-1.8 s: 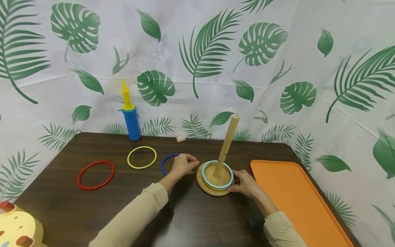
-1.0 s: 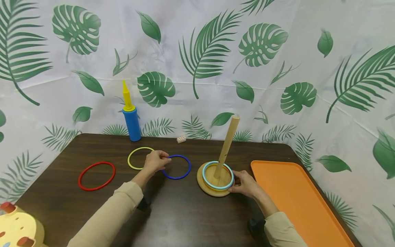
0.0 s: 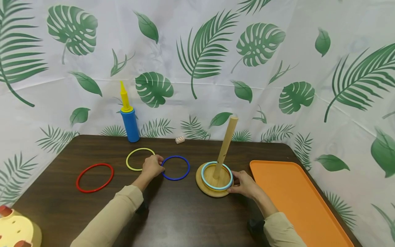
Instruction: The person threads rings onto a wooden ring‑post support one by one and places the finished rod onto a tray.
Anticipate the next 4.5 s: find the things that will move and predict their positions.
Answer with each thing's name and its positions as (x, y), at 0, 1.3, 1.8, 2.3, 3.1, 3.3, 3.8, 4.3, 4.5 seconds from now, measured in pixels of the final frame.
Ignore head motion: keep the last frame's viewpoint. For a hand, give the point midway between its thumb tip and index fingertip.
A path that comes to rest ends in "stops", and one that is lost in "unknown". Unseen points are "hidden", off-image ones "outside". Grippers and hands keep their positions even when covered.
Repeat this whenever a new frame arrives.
dark blue ring: (175, 168) (177, 167) (189, 148) (204, 136) (229, 134) (229, 135) (229, 144) (218, 165) (217, 169)
left hand: (165, 165) (166, 163) (178, 147) (192, 132) (215, 129) (216, 131) (215, 140) (206, 160) (206, 163)

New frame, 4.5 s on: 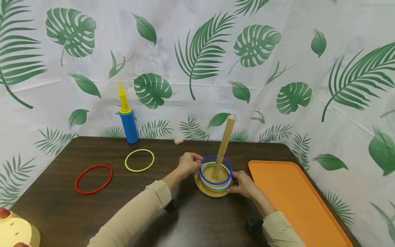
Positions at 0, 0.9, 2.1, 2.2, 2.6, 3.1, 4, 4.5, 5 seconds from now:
left hand: (205, 164) (205, 166) (190, 159) (186, 158) (168, 153) (148, 151) (131, 152) (129, 156) (127, 159)

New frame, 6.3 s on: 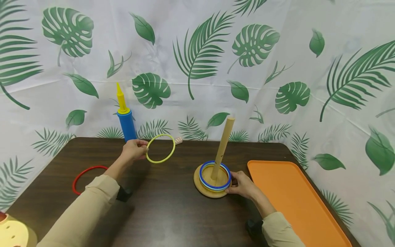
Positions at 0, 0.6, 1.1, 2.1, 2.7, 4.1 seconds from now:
yellow-green ring: (160, 149) (190, 135) (214, 132) (216, 154) (213, 170) (214, 175)
left hand: (150, 148) (178, 132) (200, 126) (203, 149) (202, 163) (204, 166)

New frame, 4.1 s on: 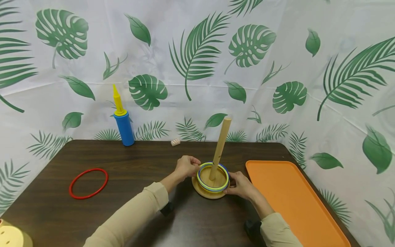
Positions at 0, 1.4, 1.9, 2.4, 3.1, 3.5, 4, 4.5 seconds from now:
red ring: (88, 183) (88, 183) (88, 183) (88, 183) (88, 183) (91, 184) (94, 183) (103, 178)
left hand: (202, 167) (149, 153) (115, 155) (98, 161) (95, 167) (95, 169) stops

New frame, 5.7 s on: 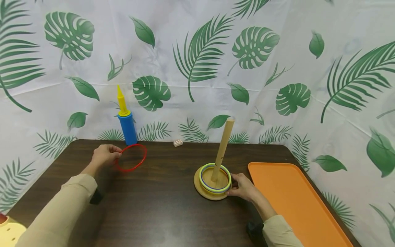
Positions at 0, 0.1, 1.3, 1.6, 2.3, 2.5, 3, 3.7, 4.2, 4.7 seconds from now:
red ring: (131, 158) (134, 156) (192, 134) (207, 132) (224, 136) (221, 143) (214, 159) (216, 172) stops
left hand: (123, 154) (126, 152) (184, 125) (197, 122) (214, 127) (211, 135) (204, 151) (207, 162) (207, 164) (206, 165)

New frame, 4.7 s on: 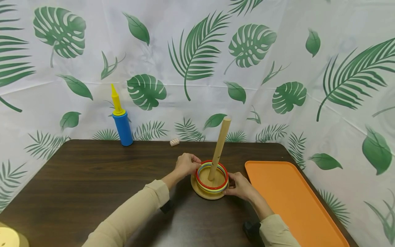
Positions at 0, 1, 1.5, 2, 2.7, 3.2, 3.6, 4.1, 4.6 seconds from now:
dark blue ring: (212, 177) (212, 177) (212, 177) (212, 177) (206, 175) (195, 163) (185, 157) (182, 153) (181, 154)
yellow-green ring: (212, 176) (212, 176) (212, 176) (212, 176) (205, 174) (194, 162) (185, 156) (181, 153) (181, 153)
red ring: (212, 174) (212, 176) (212, 177) (212, 177) (205, 174) (194, 162) (184, 155) (181, 152) (180, 152)
wooden ring post with round base: (214, 166) (214, 166) (214, 166) (214, 166) (207, 162) (194, 149) (184, 143) (180, 139) (179, 139)
orange plastic tray: (289, 204) (289, 204) (289, 204) (289, 204) (289, 205) (268, 202) (239, 201) (211, 198) (195, 196)
left hand: (203, 165) (202, 164) (212, 157) (220, 163) (212, 160) (197, 146) (187, 140) (183, 137) (183, 137)
right hand: (224, 184) (224, 184) (225, 183) (241, 181) (255, 197) (234, 192) (205, 192) (181, 194) (166, 193)

